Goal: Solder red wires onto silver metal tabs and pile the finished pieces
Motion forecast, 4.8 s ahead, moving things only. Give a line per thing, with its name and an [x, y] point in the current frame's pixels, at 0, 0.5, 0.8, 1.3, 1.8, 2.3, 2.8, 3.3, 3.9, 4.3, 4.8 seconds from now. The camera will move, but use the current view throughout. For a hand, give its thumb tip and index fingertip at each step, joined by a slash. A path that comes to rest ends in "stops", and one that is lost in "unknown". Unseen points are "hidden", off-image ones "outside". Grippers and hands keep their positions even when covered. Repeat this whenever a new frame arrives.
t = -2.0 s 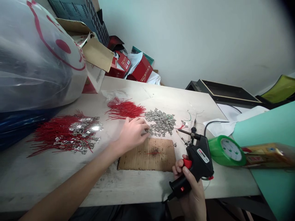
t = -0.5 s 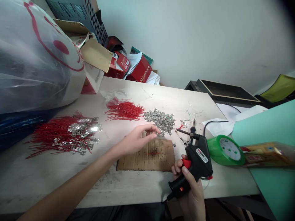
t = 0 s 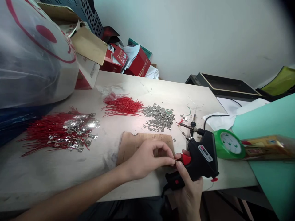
black soldering gun with red trigger: [198, 158] [199, 160] [196, 158] [204, 163] [204, 162] [204, 163] [204, 162] [204, 163] [202, 164] stops
small silver metal tab: [176, 161] [175, 161] [173, 159] [165, 148] [166, 149] hidden hidden hidden hidden hidden [164, 147]
left hand: [176, 160]/[172, 159] [174, 161]/[176, 160] [174, 160]/[178, 159] [167, 151]/[167, 148] [168, 149]/[168, 149] [167, 146]/[166, 148] [168, 147]/[166, 148] [166, 145]/[166, 147] [165, 146]/[165, 148] [165, 146]/[165, 149] [146, 145]/[144, 149]
right hand: [179, 160]/[185, 153] [177, 161]/[183, 154] [176, 159]/[180, 154] [184, 160]/[186, 156] [184, 160]/[187, 156] [184, 160]/[187, 156] [183, 160]/[187, 157] [184, 161]/[187, 157] [187, 163]/[185, 159] [191, 165]/[183, 160] [188, 165]/[183, 168]

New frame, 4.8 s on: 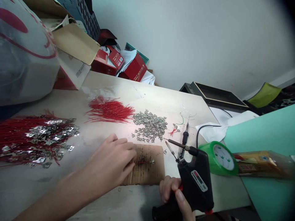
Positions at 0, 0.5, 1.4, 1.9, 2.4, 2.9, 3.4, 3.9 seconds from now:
black soldering gun with red trigger: [194, 185] [188, 182] [194, 199] [198, 210] [195, 210] [195, 211] [197, 212] [197, 212]
short red wire: [139, 163] [143, 162] [141, 160] [145, 163] stops
left hand: [132, 160]/[128, 165] [132, 165]/[132, 168] [135, 161]/[136, 165] [142, 166]/[142, 167] [142, 164]/[141, 166] [141, 163]/[141, 166] [142, 165]/[141, 168] [140, 163]/[140, 168]
right hand: [178, 188]/[172, 191] [173, 184]/[169, 177] [182, 207]/[177, 194] [187, 217]/[174, 196] [188, 220]/[178, 204] [188, 220]/[177, 202] stops

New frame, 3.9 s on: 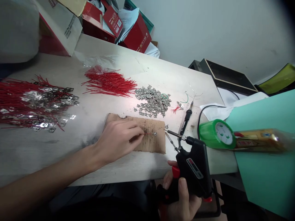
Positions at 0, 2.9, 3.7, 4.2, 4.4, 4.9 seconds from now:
black soldering gun with red trigger: [191, 173] [181, 171] stops
right hand: [182, 179]/[175, 166] [171, 179]/[166, 174] [174, 179]/[167, 169] [173, 179]/[168, 170] [172, 177]/[167, 174] [172, 180]/[166, 171]

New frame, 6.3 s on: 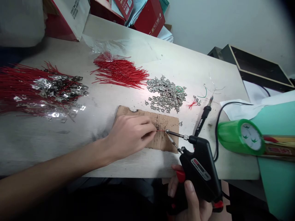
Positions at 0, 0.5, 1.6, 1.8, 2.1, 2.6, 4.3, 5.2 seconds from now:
black soldering gun with red trigger: [198, 174] [198, 174] [200, 175] [200, 175] [200, 175] [198, 175] [207, 179] hidden
small silver metal tab: [167, 131] [167, 131] [167, 131] [167, 131] [167, 131] [167, 131] [167, 131] [144, 125]
short red wire: [157, 131] [157, 131] [158, 131] [158, 130] [158, 131] [158, 130] [158, 130] [133, 123]
left hand: [154, 130]/[154, 133] [154, 130]/[154, 133] [154, 130]/[154, 133] [154, 130]/[154, 133] [154, 130]/[154, 133] [155, 130]/[154, 133] [155, 130]/[154, 132] [126, 122]/[124, 122]
right hand: [187, 181]/[179, 171] [186, 181]/[181, 182] unknown

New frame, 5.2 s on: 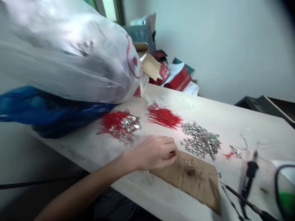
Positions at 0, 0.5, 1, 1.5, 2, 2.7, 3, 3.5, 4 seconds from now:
black soldering gun with red trigger: hidden hidden [247, 203] [229, 193] [204, 176] [208, 182] [229, 193] [242, 204] outside
small silver metal tab: [189, 162] [123, 119] hidden hidden hidden hidden hidden hidden hidden
short red wire: [178, 158] [113, 118] hidden hidden hidden hidden hidden hidden hidden
left hand: [173, 155]/[171, 155] [109, 118]/[111, 117] [167, 219]/[172, 199] [177, 201]/[183, 197] [162, 177]/[164, 164] [162, 178]/[167, 164] [162, 177]/[167, 163] [161, 172]/[167, 162] [172, 168]/[178, 152]

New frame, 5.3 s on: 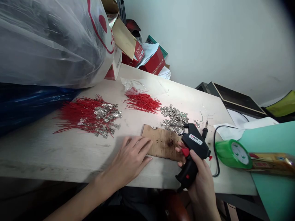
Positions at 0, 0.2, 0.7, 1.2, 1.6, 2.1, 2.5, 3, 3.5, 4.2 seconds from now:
black soldering gun with red trigger: [194, 147] [192, 146] [196, 156] [223, 170] [222, 168] [220, 167] [223, 168] stops
small silver metal tab: hidden hidden hidden hidden hidden hidden [180, 137] [179, 142] [180, 144] hidden
left hand: [152, 155]/[153, 142] [151, 154]/[153, 142] [151, 152]/[153, 143] [168, 124]/[171, 123] [174, 124]/[173, 124] [173, 122]/[173, 126] [180, 138]/[181, 137] [179, 141]/[183, 145] [177, 140]/[180, 146] [181, 144]/[183, 145]
right hand: [189, 149]/[184, 143] [189, 150]/[184, 144] [195, 163]/[186, 153] [220, 175]/[211, 163] [220, 173]/[211, 163] [220, 171]/[210, 163] [223, 174]/[214, 164] stops

